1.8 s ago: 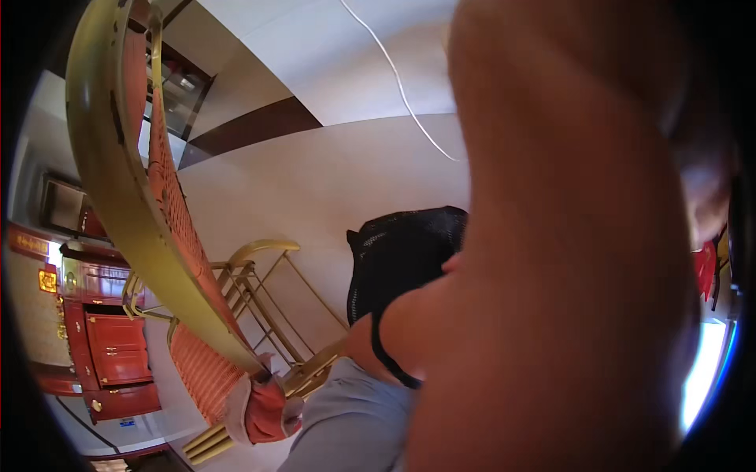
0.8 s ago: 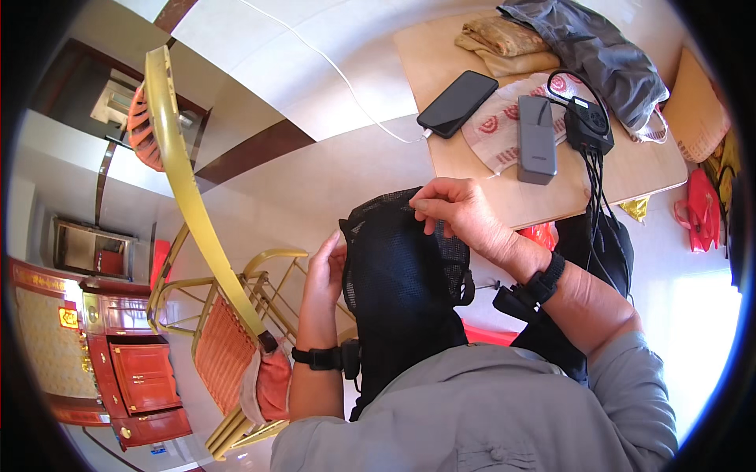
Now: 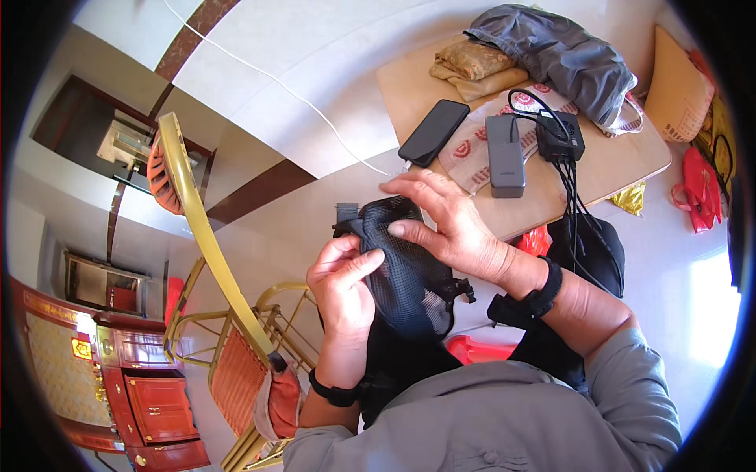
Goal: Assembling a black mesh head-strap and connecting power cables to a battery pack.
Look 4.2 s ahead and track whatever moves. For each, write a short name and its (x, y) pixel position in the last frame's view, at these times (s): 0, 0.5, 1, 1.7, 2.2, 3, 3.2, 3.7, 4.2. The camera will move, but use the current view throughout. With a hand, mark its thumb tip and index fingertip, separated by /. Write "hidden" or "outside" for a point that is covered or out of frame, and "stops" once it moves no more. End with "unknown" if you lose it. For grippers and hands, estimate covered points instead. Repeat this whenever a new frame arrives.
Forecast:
black mesh zipper pouch with strap: (404, 271) (414, 267) (422, 263) (417, 259) (418, 273) (409, 278) (407, 279) (376, 280) (360, 291)
left hand: (375, 253)/(363, 238) (369, 240)/(358, 225) (355, 229)/(357, 240) (253, 232)/(345, 187) (305, 200)/(314, 202) (362, 253)/(345, 246) (351, 241)/(343, 238) (324, 236)/(332, 224) (270, 268)/(298, 248)
right hand: (395, 235)/(388, 193) (395, 232)/(391, 226) (397, 229)/(390, 229) (402, 217)/(396, 226) (401, 235)/(394, 241) (394, 255)/(383, 248) (398, 255)/(383, 247) (382, 231)/(369, 247) (399, 256)/(382, 254)

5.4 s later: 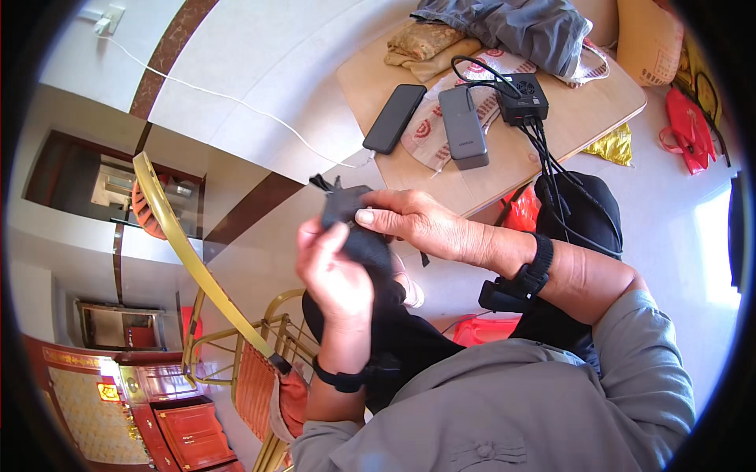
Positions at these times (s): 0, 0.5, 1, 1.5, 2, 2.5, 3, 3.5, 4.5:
black mesh zipper pouch with strap: (360, 234) (394, 246) (390, 260) (379, 271) (384, 272) (390, 278) (391, 281) (392, 280) (409, 289)
left hand: (336, 227)/(333, 214) (321, 249)/(300, 237) (335, 258)/(326, 250) (329, 258)/(317, 255) (318, 254)/(312, 255) (318, 249)/(324, 234) (340, 261)/(332, 241) (353, 267)/(329, 244) (365, 271)/(338, 258)
right hand: (362, 220)/(358, 207) (366, 221)/(357, 222) (364, 222)/(350, 225) (368, 222)/(386, 212) (368, 244)/(362, 236) (367, 250)/(360, 246) (374, 247)/(363, 246) (370, 254)/(363, 242) (373, 262)/(362, 262)

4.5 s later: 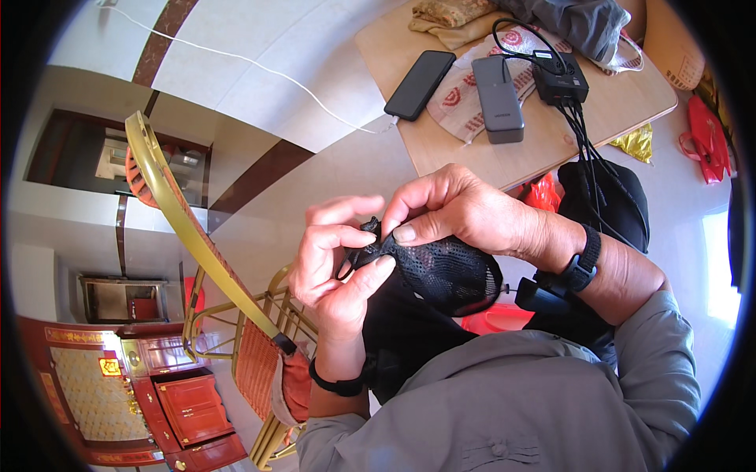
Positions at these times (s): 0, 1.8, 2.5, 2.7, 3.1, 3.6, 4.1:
black mesh zipper pouch with strap: (439, 271) (433, 259) (420, 264) (414, 263) (414, 256) (415, 253) (424, 259)
left hand: (390, 249)/(360, 232) (385, 273)/(362, 240) (385, 268)/(361, 252) (379, 258)/(361, 244) (389, 267)/(368, 255) (357, 248)/(359, 226) (393, 261)/(374, 240)
right hand: (399, 239)/(386, 237) (402, 252)/(392, 245) (400, 261)/(389, 243) (399, 258)/(390, 241) (400, 244)/(391, 229) (401, 246)/(392, 233) (403, 257)/(392, 244)

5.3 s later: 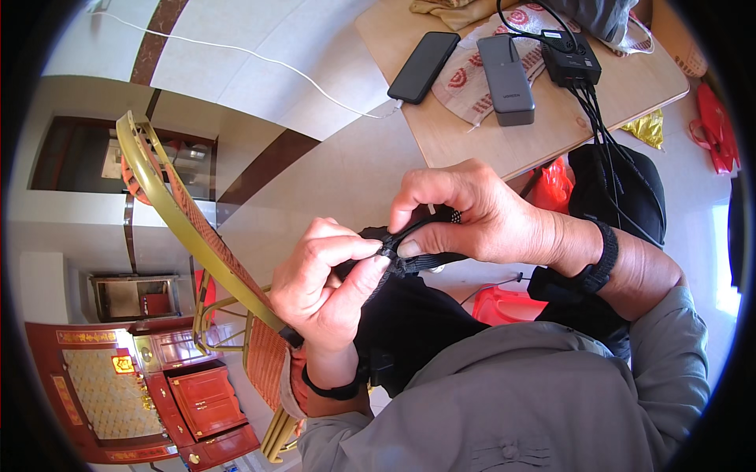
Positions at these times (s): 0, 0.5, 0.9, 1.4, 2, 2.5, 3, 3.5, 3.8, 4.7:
black mesh zipper pouch with strap: (419, 254) (416, 238) (425, 245) (420, 263) (405, 272) (418, 277) (422, 271) (419, 272) (418, 268) (424, 276)
left hand: (388, 258)/(366, 246) (386, 249)/(373, 241) (388, 258)/(372, 246) (390, 276)/(373, 262) (382, 295)/(360, 272) (391, 294)/(370, 267) (379, 282)/(362, 264) (378, 282)/(362, 260) (380, 286)/(370, 259) (384, 279)/(384, 260)
right hand: (411, 247)/(405, 228) (404, 264)/(406, 231) (402, 273)/(413, 239) (398, 290)/(414, 259) (417, 288)/(406, 265) (411, 264)/(400, 254) (429, 239)/(405, 235) (427, 246)/(404, 236) (432, 243)/(412, 233) (424, 252)/(422, 234)

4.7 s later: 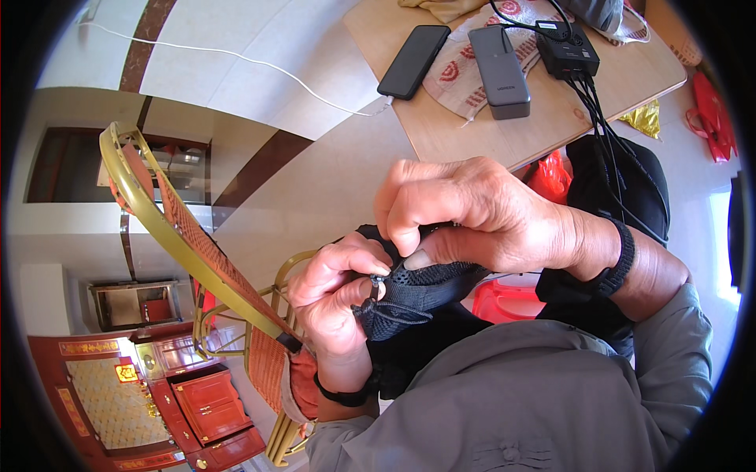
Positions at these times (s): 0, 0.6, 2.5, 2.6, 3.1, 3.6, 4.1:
left hand: (377, 288)/(377, 266) (372, 282)/(374, 267) (409, 273)/(382, 264) (410, 270)/(382, 261) (421, 274)/(390, 265) (406, 266)/(381, 259) (383, 287)/(369, 264)
right hand: (418, 258)/(416, 240) (423, 271)/(407, 253) (424, 257)/(416, 242) (425, 255)/(416, 240) (419, 257)/(412, 242) (418, 254)/(412, 239) (416, 262)/(409, 248)

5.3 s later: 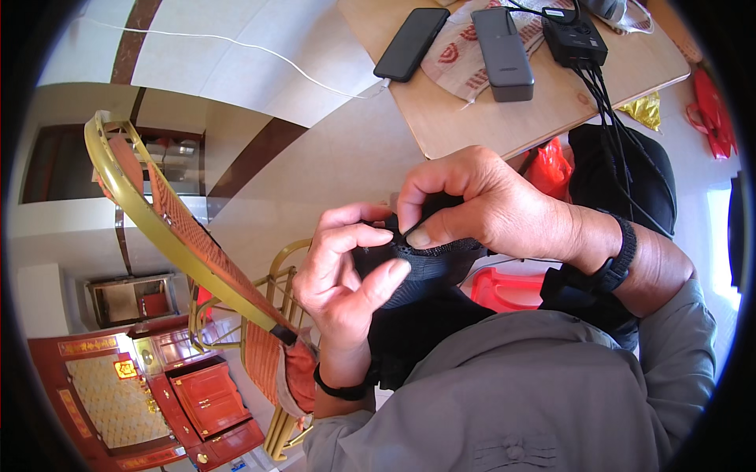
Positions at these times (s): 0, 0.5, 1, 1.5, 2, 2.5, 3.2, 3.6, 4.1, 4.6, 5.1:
black mesh zipper pouch with strap: (425, 264) (412, 255) (420, 273) (419, 270) (428, 269) (417, 276) (424, 275) (429, 282) (437, 280) (440, 280) (449, 276)
left hand: (395, 260)/(378, 233) (386, 246)/(367, 206) (381, 265)/(370, 243) (398, 262)/(382, 241) (409, 253)/(391, 239) (390, 266)/(373, 248) (401, 269)/(382, 250) (400, 271)/(383, 253) (406, 262)/(390, 247) (406, 261)/(389, 247) (420, 252)/(399, 242)
right hand: (421, 243)/(413, 230) (421, 246)/(414, 234) (418, 245)/(410, 232) (419, 246)/(411, 233) (425, 244)/(413, 228) (427, 248)/(411, 232) (423, 251)/(413, 235) (418, 260)/(410, 245) (421, 253)/(412, 238) unknown

